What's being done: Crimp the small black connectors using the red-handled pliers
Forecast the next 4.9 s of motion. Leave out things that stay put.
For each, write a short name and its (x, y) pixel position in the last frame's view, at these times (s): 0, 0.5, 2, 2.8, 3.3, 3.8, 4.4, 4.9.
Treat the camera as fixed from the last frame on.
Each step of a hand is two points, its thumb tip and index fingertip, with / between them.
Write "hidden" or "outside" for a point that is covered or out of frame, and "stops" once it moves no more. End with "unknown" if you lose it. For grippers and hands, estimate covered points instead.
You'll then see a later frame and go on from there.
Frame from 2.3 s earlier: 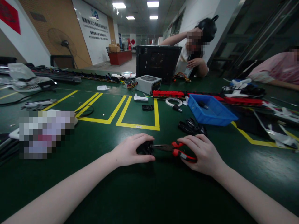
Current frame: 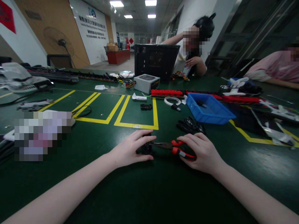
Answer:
left hand: (150, 157)/(157, 137) (151, 157)/(157, 140) (152, 158)/(156, 137) (151, 159)/(156, 139) (151, 159)/(156, 138) (145, 146)/(146, 126) (93, 117)/(81, 108) (129, 131)/(127, 119)
right hand: (180, 151)/(176, 139) (180, 151)/(177, 140) (179, 149)/(177, 136) (179, 152)/(177, 141) (179, 152)/(175, 141) (179, 149)/(175, 136) (179, 151)/(175, 138) (177, 148)/(175, 132)

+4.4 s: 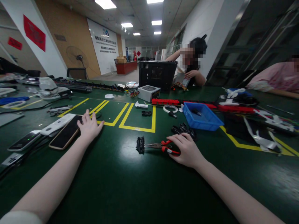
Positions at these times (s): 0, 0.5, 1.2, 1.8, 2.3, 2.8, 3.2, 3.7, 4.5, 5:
left hand: (103, 120)/(94, 113) (130, 131)/(130, 122) (143, 153)/(147, 143) (144, 155)/(143, 147) (141, 147)/(143, 147) (138, 154)/(143, 146) (139, 154)/(142, 146) (139, 157)/(141, 148) (140, 159)/(143, 139) (143, 160)/(142, 141)
right hand: (170, 150)/(167, 139) (169, 147)/(167, 134) (166, 146)/(167, 134) (166, 148)/(167, 137) (166, 150)/(165, 139) (166, 150)/(165, 140) (166, 149)/(165, 138) (166, 150)/(165, 138) (165, 151)/(164, 142) (164, 153)/(163, 144)

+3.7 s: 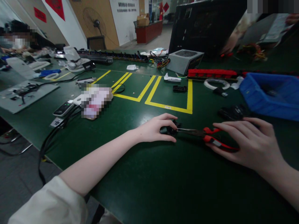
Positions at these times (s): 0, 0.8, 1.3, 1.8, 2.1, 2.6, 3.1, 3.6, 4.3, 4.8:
red-handled needle-nose pliers: (207, 135) (206, 138) (205, 139) (206, 140) (207, 141) (207, 141) (207, 143) (206, 143) (203, 140) (204, 136)
small black connector: (170, 129) (170, 130) (170, 131) (170, 134) (171, 135) (171, 136) (170, 137) (170, 137) (171, 134) (171, 132)
left hand: (175, 142)/(177, 132) (176, 145)/(181, 121) (180, 147)/(177, 123) (182, 150)/(179, 124) (181, 151)/(184, 123) (182, 152)/(183, 122) (182, 155)/(180, 127) (181, 153)/(182, 126) (178, 145)/(186, 121) (175, 140)/(185, 123)
right hand: (211, 139)/(215, 125) (211, 141)/(213, 129) (210, 143)/(212, 132) (213, 142)/(214, 131) (212, 145)/(208, 132) (213, 145)/(209, 132) (211, 146)/(210, 131) (211, 146)/(210, 132) (210, 145)/(205, 132) (209, 143)/(206, 128)

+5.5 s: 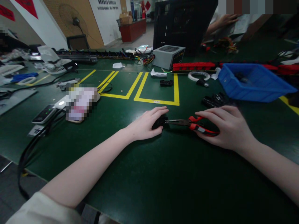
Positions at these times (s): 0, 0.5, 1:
red-handled needle-nose pliers: (193, 123) (195, 127) (191, 129)
small black connector: (161, 122) (163, 125) (165, 128)
left hand: (162, 127)/(170, 111) (166, 130)/(168, 119) (167, 133)/(170, 122)
right hand: (197, 128)/(197, 114) (197, 130)/(197, 116) (197, 132)/(190, 118)

